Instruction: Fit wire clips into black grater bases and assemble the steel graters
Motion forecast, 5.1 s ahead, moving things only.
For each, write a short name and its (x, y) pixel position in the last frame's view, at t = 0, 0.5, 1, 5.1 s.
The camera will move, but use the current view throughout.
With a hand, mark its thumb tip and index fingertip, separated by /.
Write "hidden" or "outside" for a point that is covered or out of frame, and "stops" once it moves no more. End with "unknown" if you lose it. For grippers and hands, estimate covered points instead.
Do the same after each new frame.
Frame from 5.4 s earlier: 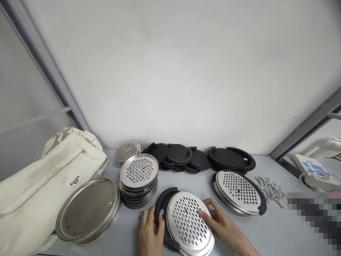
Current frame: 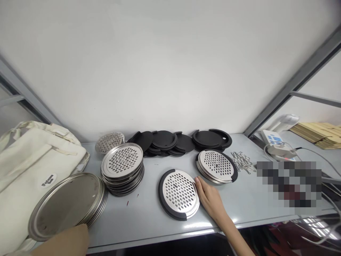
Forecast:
right hand: (196, 180)/(197, 189) (196, 181)/(196, 188) (196, 182)/(196, 189) (233, 157)/(235, 159)

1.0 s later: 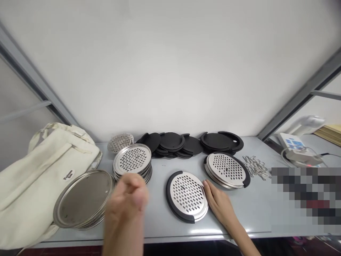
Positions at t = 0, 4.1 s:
right hand: (204, 184)/(204, 192) (245, 161)/(248, 164)

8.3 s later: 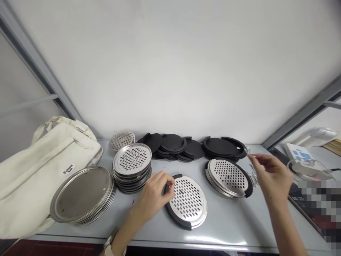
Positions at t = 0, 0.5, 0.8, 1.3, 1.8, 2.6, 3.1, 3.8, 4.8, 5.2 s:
small wire clip: (215, 165) (175, 161) (173, 164) stops
left hand: (169, 186)/(174, 186) (173, 163)/(173, 168) (170, 163)/(171, 163) (174, 164)/(173, 165) (173, 162)/(172, 165) (174, 162)/(173, 164) (175, 164)/(175, 164) (176, 165)/(175, 167) (173, 165)/(171, 163) (175, 168)/(172, 163)

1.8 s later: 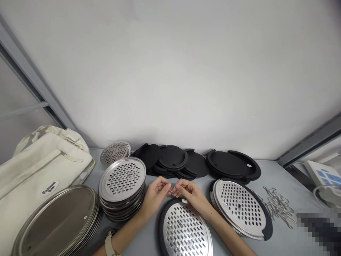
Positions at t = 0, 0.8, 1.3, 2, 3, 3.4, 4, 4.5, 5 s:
small wire clip: (173, 187) (172, 189) (172, 191) (174, 190) (172, 189) (173, 189) (170, 191) (171, 195) (172, 195)
right hand: (177, 185)/(174, 192) (175, 187)/(176, 193) (175, 190)/(173, 193) (176, 188)/(177, 187) (174, 190)/(174, 192) (175, 187)/(175, 190) (180, 232)/(173, 196) (174, 198)/(180, 200) (172, 205)/(178, 201)

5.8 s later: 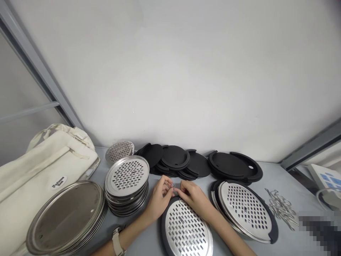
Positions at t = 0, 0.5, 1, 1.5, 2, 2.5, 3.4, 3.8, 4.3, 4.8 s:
right hand: (177, 189)/(183, 195) (178, 189)/(183, 196) (179, 186)/(183, 195) (180, 205)/(187, 198) (180, 200)/(183, 196) (180, 190)/(181, 191) (182, 188)/(182, 192) (181, 192)/(181, 194) (186, 192)/(184, 192) (185, 193)/(183, 193)

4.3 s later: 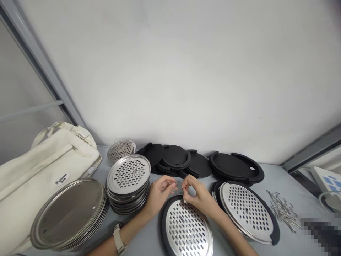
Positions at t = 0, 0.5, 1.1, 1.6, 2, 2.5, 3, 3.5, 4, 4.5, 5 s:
left hand: (175, 185)/(175, 182) (176, 185)/(176, 184) (175, 185)/(175, 184) (176, 187)/(176, 186) (176, 190)/(179, 190) (173, 188)/(176, 187) (175, 188)/(176, 188) (175, 191)/(180, 192) (173, 187)/(174, 187) (174, 188)/(173, 189) (175, 192)/(176, 192)

